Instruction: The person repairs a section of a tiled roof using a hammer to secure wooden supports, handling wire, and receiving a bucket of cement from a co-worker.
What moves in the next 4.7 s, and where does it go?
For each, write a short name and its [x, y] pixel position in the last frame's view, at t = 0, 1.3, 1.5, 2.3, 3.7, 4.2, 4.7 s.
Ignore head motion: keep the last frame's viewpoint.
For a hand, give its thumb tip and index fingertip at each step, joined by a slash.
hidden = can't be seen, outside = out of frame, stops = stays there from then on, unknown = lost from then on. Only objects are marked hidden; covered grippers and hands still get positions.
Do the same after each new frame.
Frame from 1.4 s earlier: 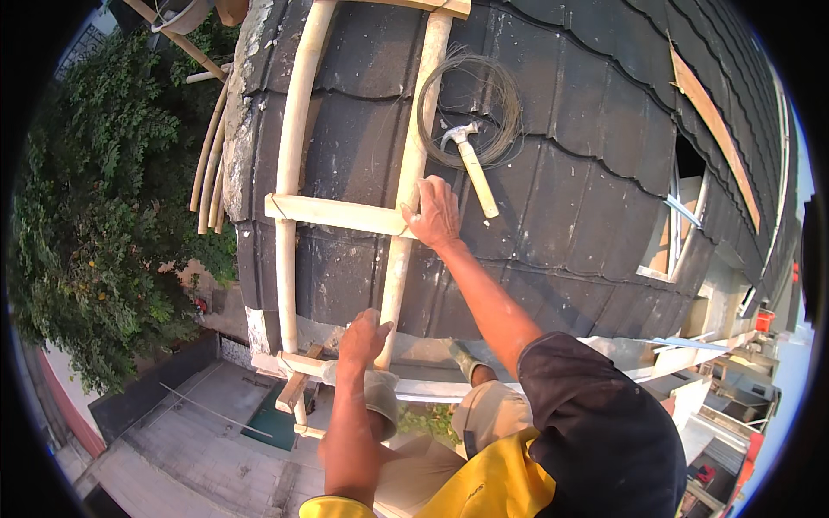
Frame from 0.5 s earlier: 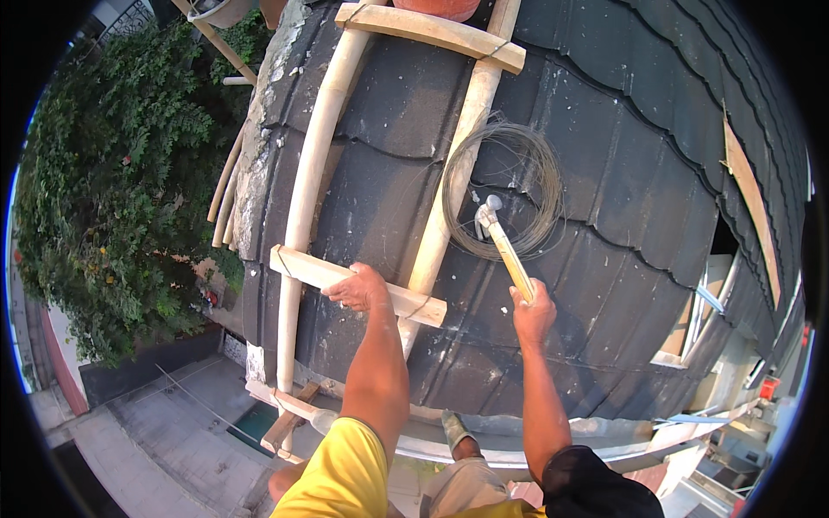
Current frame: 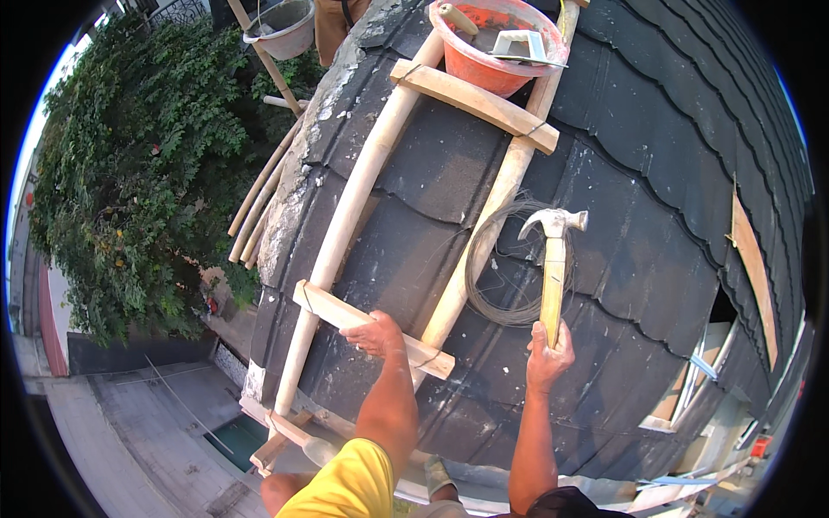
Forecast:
claw hammer with wooden handle: [553, 272] [406, 13] [414, 5] outside hidden hidden hidden
red bucket with plastering tools: [497, 45] [497, 45] [497, 45] [497, 45] hidden [503, 73] [489, 47]
right hand: [538, 323]/[548, 318] [415, 32]/[411, 50] [420, 24]/[414, 39] [422, 11]/[419, 22] unknown

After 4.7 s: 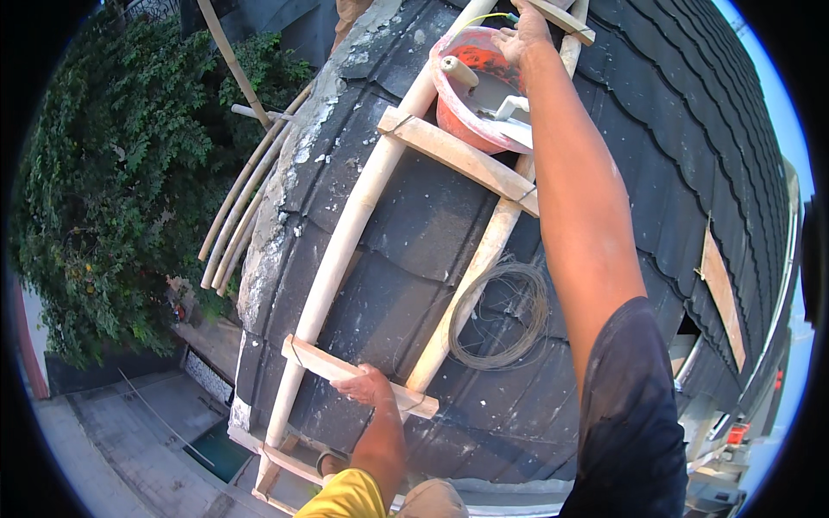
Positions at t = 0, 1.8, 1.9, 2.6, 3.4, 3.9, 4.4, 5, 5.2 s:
red bucket with plastering tools: [482, 88] [613, 473] [609, 485] outside [501, 500] [497, 497] [483, 496] [502, 497] [502, 497]
left hand: [362, 366]/[330, 383] [358, 361]/[326, 372] [363, 363]/[330, 370] [363, 351]/[329, 342] [366, 347]/[338, 333] [364, 343]/[340, 337] [384, 358]/[360, 363] [371, 328]/[353, 316] [422, 219]/[412, 194]
right hand: outside/[510, 12] [657, 508]/[647, 499] outside/[629, 512] outside [480, 513]/[476, 514] [478, 499]/[471, 502] [478, 505]/[483, 506] [438, 393]/[451, 375] [396, 399]/[402, 367]

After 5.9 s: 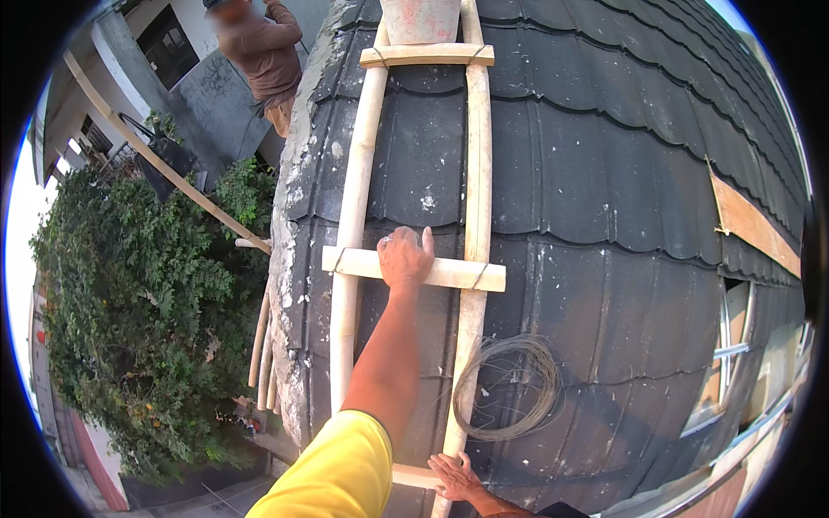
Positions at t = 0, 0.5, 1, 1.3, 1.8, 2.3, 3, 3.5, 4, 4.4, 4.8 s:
whitish bucket of cement: [420, 21] [420, 21] [421, 15] [422, 15] [425, 14] [420, 17] [408, 12] [397, 33] [371, 72] [564, 222] [649, 508]
cement-covered trowel: hidden hidden hidden hidden hidden hidden hidden hidden [341, 89] [580, 286] outside
left hand: [426, 230]/[415, 242] [427, 239]/[420, 251] [431, 243]/[426, 254] [433, 243]/[427, 253] [437, 243]/[432, 254] [435, 244]/[430, 256] [434, 245]/[429, 256] [433, 244]/[428, 256] [432, 244]/[428, 254] [428, 243]/[423, 253] [441, 228]/[422, 215]
right hand: [437, 487]/[433, 462] [461, 156]/[462, 135] [418, 8]/outside [423, 20]/outside [418, 22]/outside outside outside outside outside unknown

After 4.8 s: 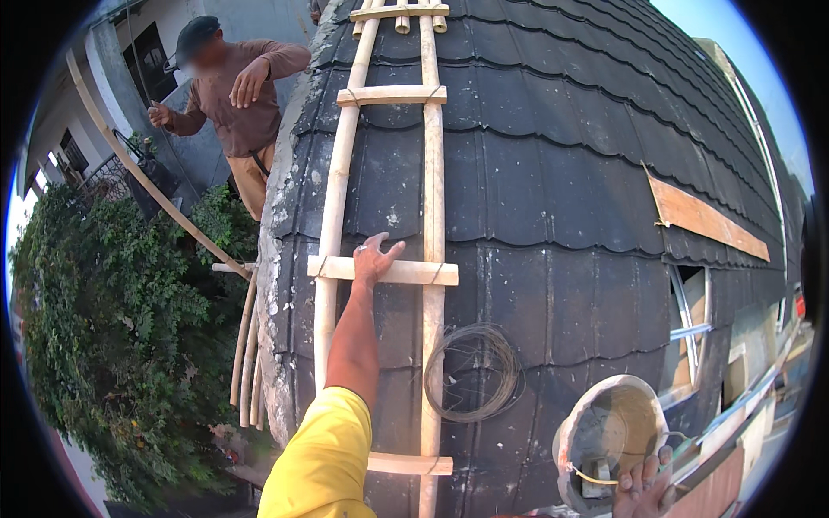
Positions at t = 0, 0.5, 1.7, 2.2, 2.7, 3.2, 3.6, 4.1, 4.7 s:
whitish bucket of cement: [611, 444] outside outside outside outside outside outside outside outside
cement-covered trowel: [597, 477] outside outside hidden hidden hidden hidden outside outside
left hand: [396, 248]/[380, 240] [428, 364]/[404, 338] outside [333, 513]/[325, 507] [351, 506]/[340, 495] [272, 499]/[273, 500] [211, 450]/[216, 439] [184, 433]/[160, 432] [223, 437]/[182, 421]
right hand: [667, 487]/[660, 454] outside outside outside outside outside outside outside outside

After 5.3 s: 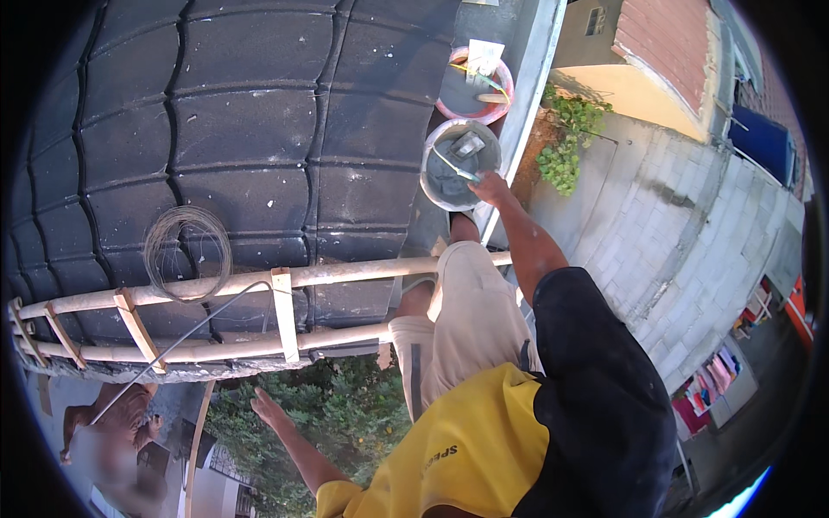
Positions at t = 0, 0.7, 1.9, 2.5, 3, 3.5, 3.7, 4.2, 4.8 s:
whitish bucket of cement: [461, 164] [457, 156] [462, 175] [481, 187] [546, 187] [556, 176] [551, 163] [533, 138] [553, 147]
cement-covered trowel: [466, 145] [454, 131] [494, 100] [522, 236] hidden hidden hidden hidden hidden
left hand: [262, 384]/[258, 395] [460, 210]/[461, 188] [484, 231]/[475, 227] [463, 254]/[449, 226] [289, 345]/[282, 346] [383, 367]/[376, 368] [380, 365]/[377, 366] [374, 376]/[372, 380] [335, 354]/[341, 353]
right hand: [466, 183]/[475, 175] [476, 211]/[472, 196] [495, 127]/[507, 126] [510, 229]/[524, 228] [582, 181]/[581, 200] [583, 167]/[583, 188] [580, 156]/[582, 178] [557, 142]/[565, 160] [569, 159]/[572, 176]

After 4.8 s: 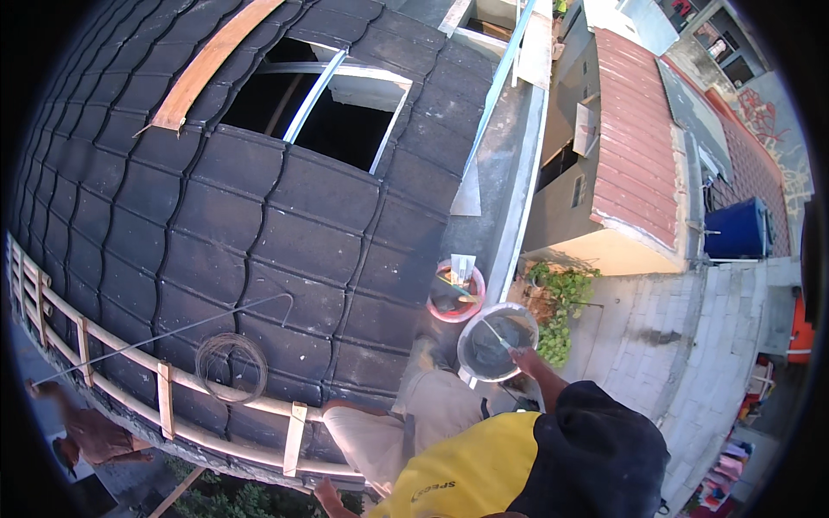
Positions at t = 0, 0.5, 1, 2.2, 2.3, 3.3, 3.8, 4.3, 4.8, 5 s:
whitish bucket of cement: [499, 342] [503, 365] [522, 378] [496, 403] [498, 403] [529, 399] [539, 359] [523, 350] [547, 334] [566, 316]
cement-covered trowel: hidden hidden hidden hidden hidden hidden hidden [540, 382] [555, 365] hidden
long metal rod with hook: [162, 337] [162, 337] [187, 344] [189, 390] [190, 390] [236, 334] [258, 333] [311, 356] [276, 339] [275, 334]
left hand: [319, 475]/[324, 476] [195, 368]/[200, 381] [178, 334]/[191, 333] [102, 405]/[97, 406] [105, 401]/[100, 402] [179, 325]/[192, 322] [257, 340]/[260, 335] [233, 350]/[249, 349] [185, 331]/[200, 319] [169, 326]/[184, 321]
right hand: [509, 349]/[514, 361] [531, 366]/[531, 378] [545, 391]/[543, 403] [509, 416]/[499, 426] [509, 416]/[500, 425] [554, 361]/[547, 372] [555, 325]/[551, 336] [551, 353]/[550, 363] [560, 344]/[571, 350] [587, 330]/[597, 338]

